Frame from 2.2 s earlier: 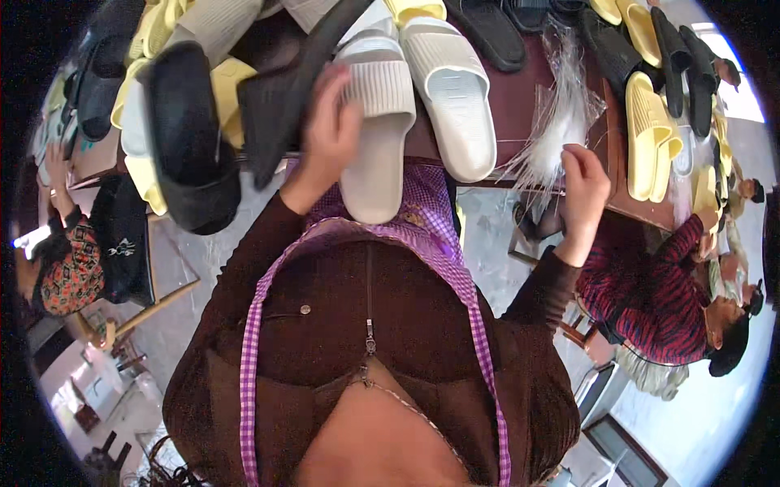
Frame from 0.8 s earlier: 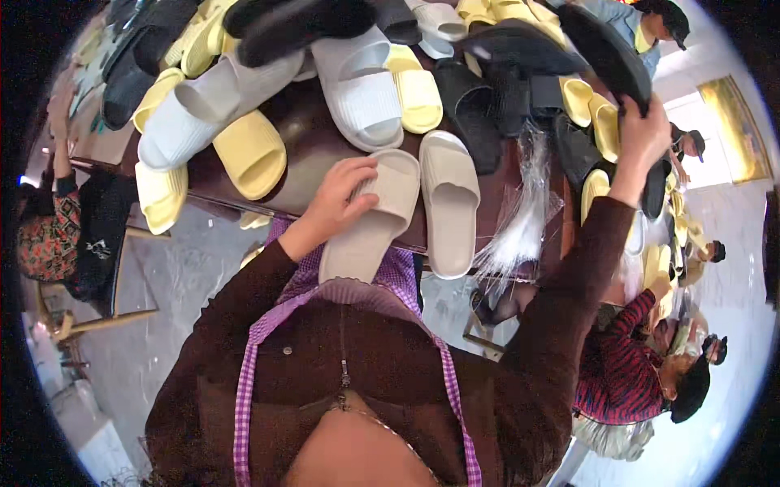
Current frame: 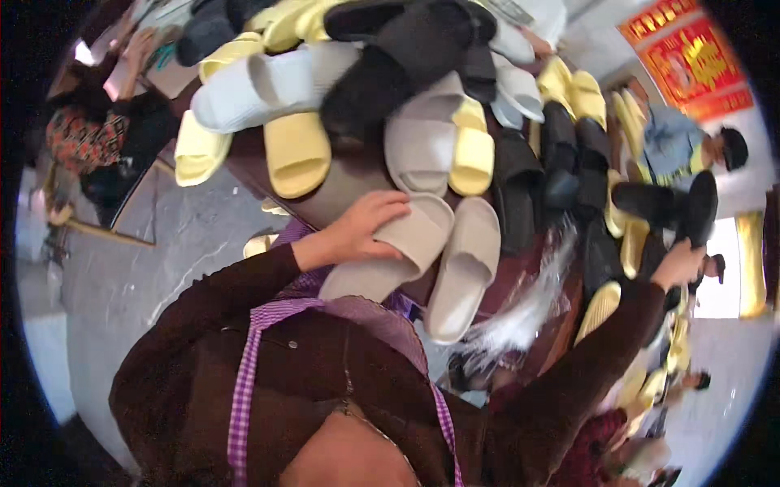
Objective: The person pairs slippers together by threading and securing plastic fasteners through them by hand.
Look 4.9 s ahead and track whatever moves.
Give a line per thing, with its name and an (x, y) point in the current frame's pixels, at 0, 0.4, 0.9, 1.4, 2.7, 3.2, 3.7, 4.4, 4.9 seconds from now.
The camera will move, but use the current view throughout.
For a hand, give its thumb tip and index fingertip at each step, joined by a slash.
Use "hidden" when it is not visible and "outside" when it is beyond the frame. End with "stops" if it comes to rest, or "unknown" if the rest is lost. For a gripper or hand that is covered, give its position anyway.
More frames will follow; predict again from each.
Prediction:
pair of black slippers: (670, 206) (654, 186) (652, 191) (652, 191) hidden hidden hidden hidden hidden
pair of black slippers: (402, 55) (402, 55) (402, 55) (506, 89) (647, 262) (648, 254) (642, 251) (636, 259) (626, 272)
left hand: (394, 256)/(406, 207) (402, 250)/(417, 206) (384, 256)/(408, 214) (367, 249)/(392, 211) (384, 226)/(415, 198) (375, 229)/(405, 205) (381, 245)/(411, 170) (330, 231)/(382, 101) (416, 267)/(450, 226)
right hand: (685, 238)/(698, 240) (634, 214)/(639, 196) (508, 68)/(519, 48) (538, 88)/(562, 82) (651, 275)/(654, 284) (656, 273)/(659, 276) (673, 295)/(677, 298) (513, 321)/(517, 314) (516, 322)/(522, 319)

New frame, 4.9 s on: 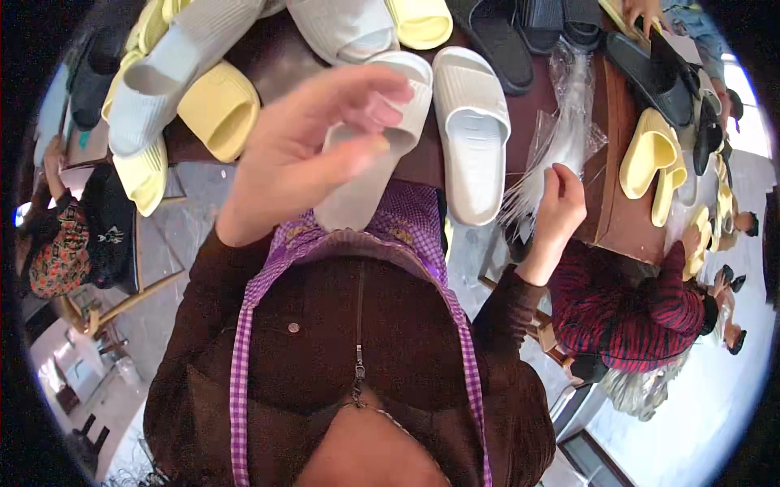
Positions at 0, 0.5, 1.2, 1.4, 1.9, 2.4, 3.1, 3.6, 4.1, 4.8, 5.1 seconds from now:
bag of clear plastic fasteners: (561, 134) (565, 127) (578, 145) (569, 140) (563, 126) (559, 141) (550, 142) stops
thin clear plastic fastener: hidden hidden (567, 252) (544, 161) (479, 52) (424, 45) (495, 233) (428, 163) (453, 154) (487, 98) (483, 99)
left hand: (377, 148)/(397, 74) (426, 163)/(440, 137) (533, 212)/(540, 206) (530, 183)/(533, 183) (425, 115)/(434, 121) (373, 126)/(387, 128) (409, 235)/(411, 225) (381, 214)/(376, 209) (416, 218)/(413, 212) (450, 182)/(444, 176) (447, 190)/(443, 186)
right hand: (554, 171)/(560, 165) (559, 163)/(560, 170) (591, 292)/(578, 289) (587, 177)/(593, 155) (552, 120)/(569, 101) (566, 151)/(577, 131) (569, 229)/(567, 225) (473, 151)/(470, 147) (469, 122)/(464, 113) (510, 62)/(520, 71) (494, 58)/(506, 59)

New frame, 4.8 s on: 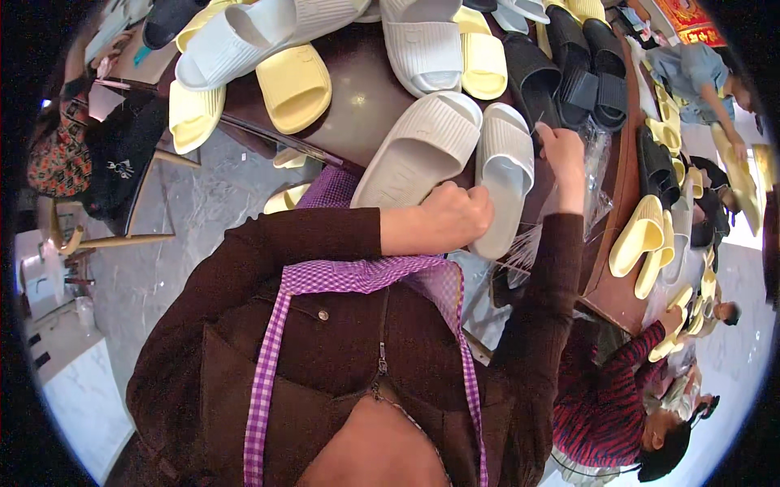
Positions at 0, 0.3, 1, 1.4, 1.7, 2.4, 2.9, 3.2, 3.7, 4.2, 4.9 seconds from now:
grey ribbed slipper: (417, 156) (417, 156) (417, 156) (417, 156) (417, 156) (425, 160) (425, 160) (425, 169) stops
thin clear plastic fastener: (518, 156) (515, 156) (518, 157) (510, 155) (503, 148) (470, 98) (476, 98) (503, 101) (518, 101) (506, 98) (501, 101)
left hand: (472, 218)/(469, 211) (469, 223)/(467, 219) (462, 232)/(460, 226) (455, 244)/(457, 231) (439, 221)/(441, 212) (448, 172)/(461, 160) (445, 174)/(461, 161) (485, 128)/(490, 113) (501, 101)/(503, 102) (499, 92)/(501, 94) (493, 93)/(496, 96)
right hand: (543, 131)/(548, 140) (530, 124)/(539, 128) (537, 115)/(542, 116) (530, 114)/(532, 117) (530, 114)/(533, 115) (481, 103)/(476, 98) (489, 97)/(483, 94) (510, 93)/(508, 89) (532, 100)/(529, 96) (511, 108)/(510, 108) (504, 110)/(505, 111)

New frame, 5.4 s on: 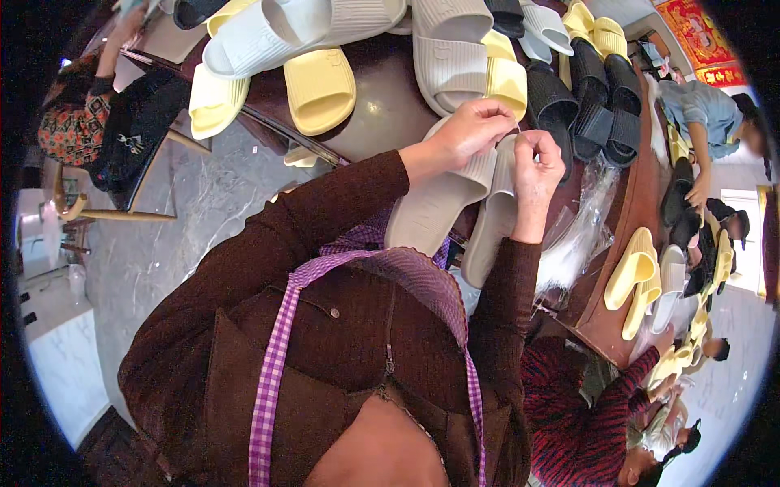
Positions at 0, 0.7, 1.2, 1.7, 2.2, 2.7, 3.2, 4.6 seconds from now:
grey ribbed slipper: (439, 189) (439, 189) (444, 185) (641, 205) (651, 190) stops
grey ribbed slipper: (494, 213) (494, 213) (495, 195) (671, 198) (690, 201) stops
light grey ribbed slipper: (451, 73) (451, 73) (451, 73) (451, 73) (451, 73) (463, 138) (514, 230) (486, 193)
grey ribbed slipper: (452, 19) (452, 19) (452, 19) (443, 7) (457, 11) (423, 37) (430, 121) (425, 130)
left hand: (511, 121)/(514, 123) (512, 128)/(516, 128) (448, 122)/(450, 113) (424, 44)/(407, 31) (445, 31)/(434, 15) (415, 61)/(415, 49) (419, 104)/(436, 74) (433, 159)/(448, 137)
right hand: (521, 137)/(522, 139) (524, 135)/(525, 133) (486, 189)/(498, 192) (668, 204)/(676, 202) (583, 188)/(585, 177) (487, 194)/(485, 186) (593, 194)/(590, 180) (562, 243)/(562, 248)

